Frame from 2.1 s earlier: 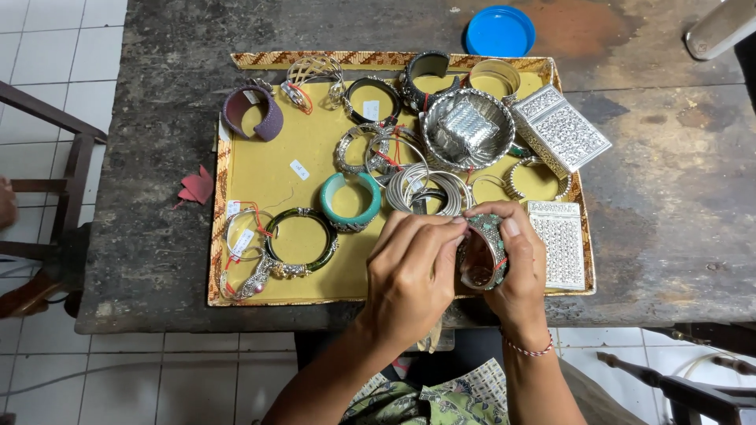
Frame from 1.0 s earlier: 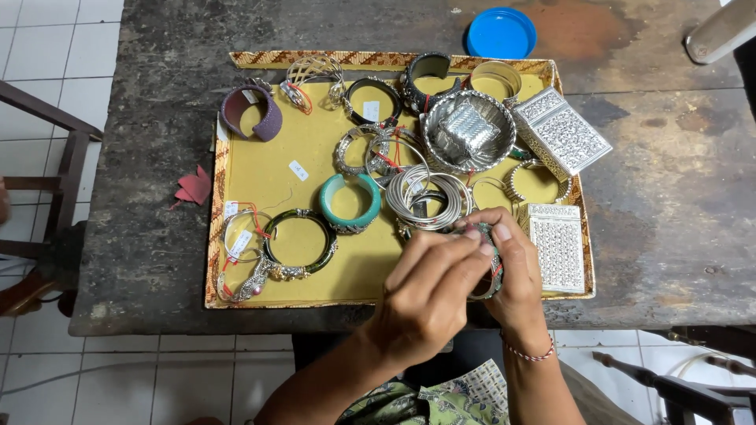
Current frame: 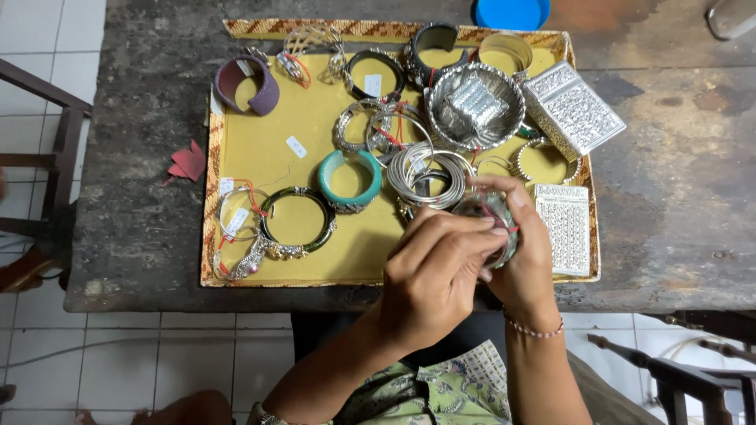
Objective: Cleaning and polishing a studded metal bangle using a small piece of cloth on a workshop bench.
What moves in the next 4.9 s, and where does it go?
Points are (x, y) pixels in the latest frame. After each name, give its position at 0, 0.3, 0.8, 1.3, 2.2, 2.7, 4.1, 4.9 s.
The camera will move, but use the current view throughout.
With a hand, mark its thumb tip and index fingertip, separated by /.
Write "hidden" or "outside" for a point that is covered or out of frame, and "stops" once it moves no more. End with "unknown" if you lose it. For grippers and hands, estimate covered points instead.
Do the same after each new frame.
silver cuff bangle with turquoise studs: (491, 224) (491, 217) (495, 217) (494, 217) (532, 144) (523, 102) (495, 123) (496, 130)
small maroon polishing cloth: (489, 215) hidden hidden hidden (544, 213) (519, 163) (470, 140) (474, 132)
left hand: (493, 237)/(501, 233) (514, 245)/(519, 242) (505, 239)/(511, 244) (505, 242)/(505, 245) (539, 185)/(535, 193) (518, 131)/(515, 142) (489, 136)/(471, 121) (481, 124)/(467, 117)
right hand: (513, 192)/(474, 184) (517, 194)/(481, 200) (517, 192)/(475, 200) (519, 197)/(479, 201) (568, 116)/(513, 122) (536, 76)/(499, 96) (538, 81)/(467, 86) (513, 111)/(484, 91)

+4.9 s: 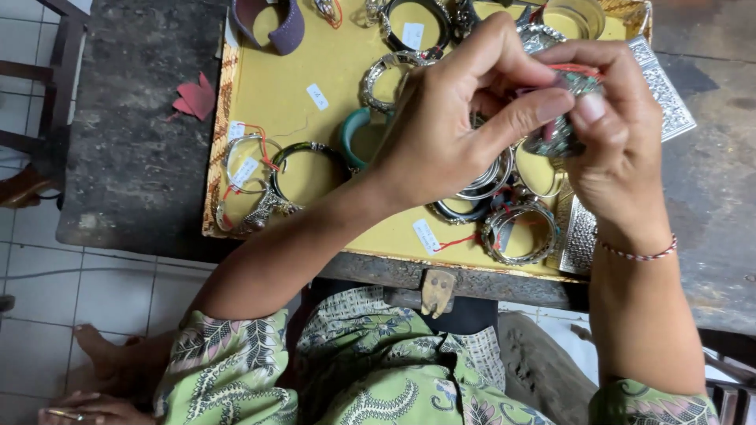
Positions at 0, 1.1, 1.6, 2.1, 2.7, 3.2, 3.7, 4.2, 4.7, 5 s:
silver cuff bangle with turquoise studs: (560, 112) (532, 109) (550, 117) (526, 140) (511, 154) (562, 131) (523, 153) (522, 156) (515, 151) (520, 123)
small maroon polishing cloth: (548, 112) (507, 75) (510, 91) hidden hidden (505, 92) (527, 117) (497, 115) (492, 109) (484, 65)
left hand: (562, 103)/(541, 93) (513, 80)/(494, 68) (528, 92)/(542, 68) (526, 90)/(522, 103) (549, 109)/(514, 83) (533, 102)/(506, 79) (544, 105)/(509, 96) (498, 125)/(505, 107) (493, 114)/(501, 100) (496, 76)/(521, 33)
right hand: (593, 92)/(552, 63) (545, 203)/(519, 49) (540, 148)/(522, 74) (487, 184)/(498, 105) (460, 202)/(502, 107) (502, 163)/(571, 80) (486, 177)/(531, 120) (495, 176)/(517, 136) (485, 178)/(508, 130) (487, 180)/(522, 73)

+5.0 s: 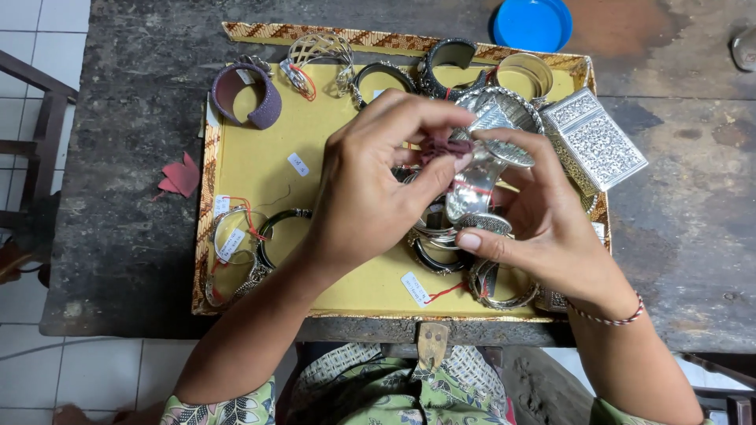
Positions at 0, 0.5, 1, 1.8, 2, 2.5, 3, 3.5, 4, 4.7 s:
silver cuff bangle with turquoise studs: (486, 189) (493, 186) (502, 183) (527, 162) (517, 169) (529, 183) (523, 184) (523, 174) (522, 171) (522, 178)
small maroon polishing cloth: (444, 148) (460, 154) (475, 160) (500, 177) (498, 185) (505, 206) (505, 205) (507, 190) (507, 178) (505, 194)
left hand: (457, 154)/(472, 121) (472, 202)/(464, 184) (487, 172)/(470, 161) (463, 211)/(505, 164) (491, 202)/(489, 183) (501, 210)/(497, 184) (503, 192)/(493, 185) (488, 189)/(473, 199) (496, 196)/(502, 180) (481, 200)/(495, 199)
right hand: (463, 244)/(481, 143) (460, 234)/(490, 145) (463, 222)/(508, 135) (479, 209)/(539, 117) (479, 213)/(523, 126) (489, 215)/(524, 142) (480, 230)/(524, 138) (479, 231)/(521, 125) (479, 225)/(518, 120) (479, 232)/(521, 128)

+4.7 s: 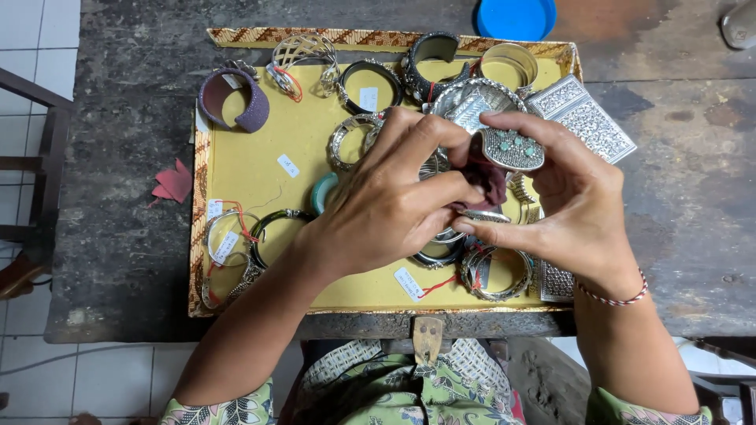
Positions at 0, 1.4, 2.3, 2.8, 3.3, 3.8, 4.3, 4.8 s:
silver cuff bangle with turquoise studs: (502, 168) (507, 171) (506, 160) (502, 168) (502, 177) (501, 186) (502, 179) (508, 176)
small maroon polishing cloth: (486, 184) (482, 190) (449, 141) (477, 185) (460, 153) (467, 165) (454, 160) (494, 208)
left hand: (463, 191)/(475, 189) (476, 193)/(463, 194) (456, 156)/(472, 142) (490, 208)/(484, 184) (488, 176)/(473, 160) (492, 188)/(478, 177) (477, 172)/(442, 186) (506, 205)/(480, 218)
right hand: (463, 224)/(498, 117) (483, 246)/(503, 112) (535, 149)/(493, 131) (526, 155)/(505, 175) (522, 160)/(495, 178) (522, 166)/(493, 170) (523, 168)/(502, 174) (529, 162)/(512, 167)

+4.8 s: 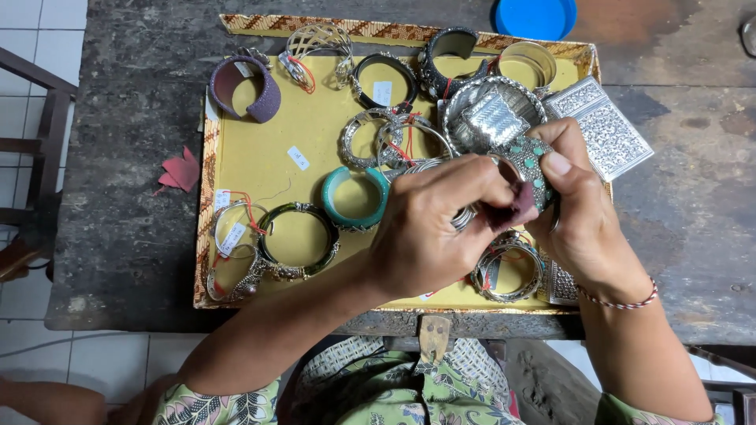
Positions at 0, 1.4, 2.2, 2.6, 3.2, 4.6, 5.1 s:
silver cuff bangle with turquoise studs: (526, 175) (523, 175) (513, 159) (517, 171) (515, 164) (505, 166) (512, 159)
small maroon polishing cloth: (516, 207) (470, 156) (437, 116) (482, 143) (515, 175) (460, 144) (512, 182)
left hand: (529, 204)/(502, 217) (500, 174)/(467, 181) (447, 121)/(436, 105) (467, 144)/(475, 142) (500, 166)/(514, 168) (436, 150)/(437, 156) (514, 199)/(503, 204)
right hand: (549, 161)/(530, 166) (550, 173)/(542, 155) (530, 179)/(510, 96) (547, 161)/(494, 112) (538, 156)/(490, 111) (512, 193)/(513, 112) (536, 169)/(494, 116)

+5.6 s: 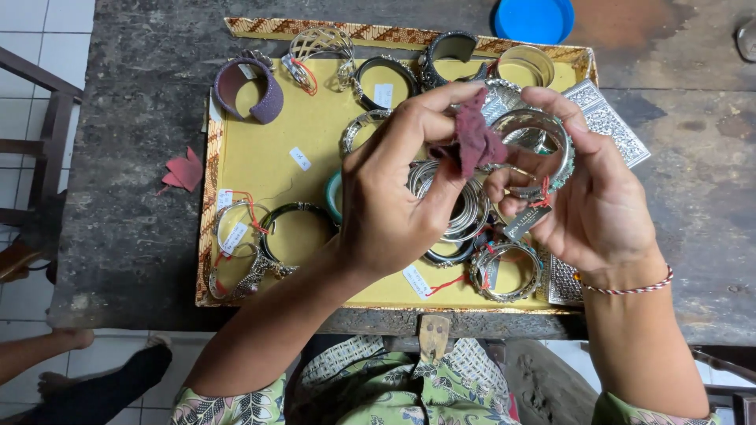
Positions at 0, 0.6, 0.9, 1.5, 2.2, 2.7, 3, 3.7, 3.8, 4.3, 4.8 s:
silver cuff bangle with turquoise studs: (532, 153) (525, 156) (529, 174) (529, 183) (516, 191) (529, 185) (485, 183) (509, 167) (517, 174) (509, 169) (520, 208)
small maroon polishing cloth: (474, 133) (478, 143) (524, 179) (521, 212) (524, 203) (522, 216) (450, 132) (458, 122) (465, 131) (496, 140) (539, 164)
left hand: (461, 145)/(465, 144) (468, 151)/(474, 136) (501, 189)/(519, 181) (508, 213)/(500, 223) (515, 209)/(505, 213) (514, 215)/(514, 218) (462, 147)/(465, 126) (459, 127)/(454, 131) (465, 133)/(460, 130) (476, 150)/(484, 133) (507, 176)/(526, 156)
right hand: (569, 125)/(526, 100) (537, 179)/(521, 101) (542, 165)/(511, 135) (550, 155)/(499, 153) (534, 169)/(497, 160) (549, 160)/(504, 155) (523, 187)/(495, 176) (559, 128)/(531, 156) (554, 124)/(520, 173) (549, 134)/(513, 144) (539, 140)/(488, 161)

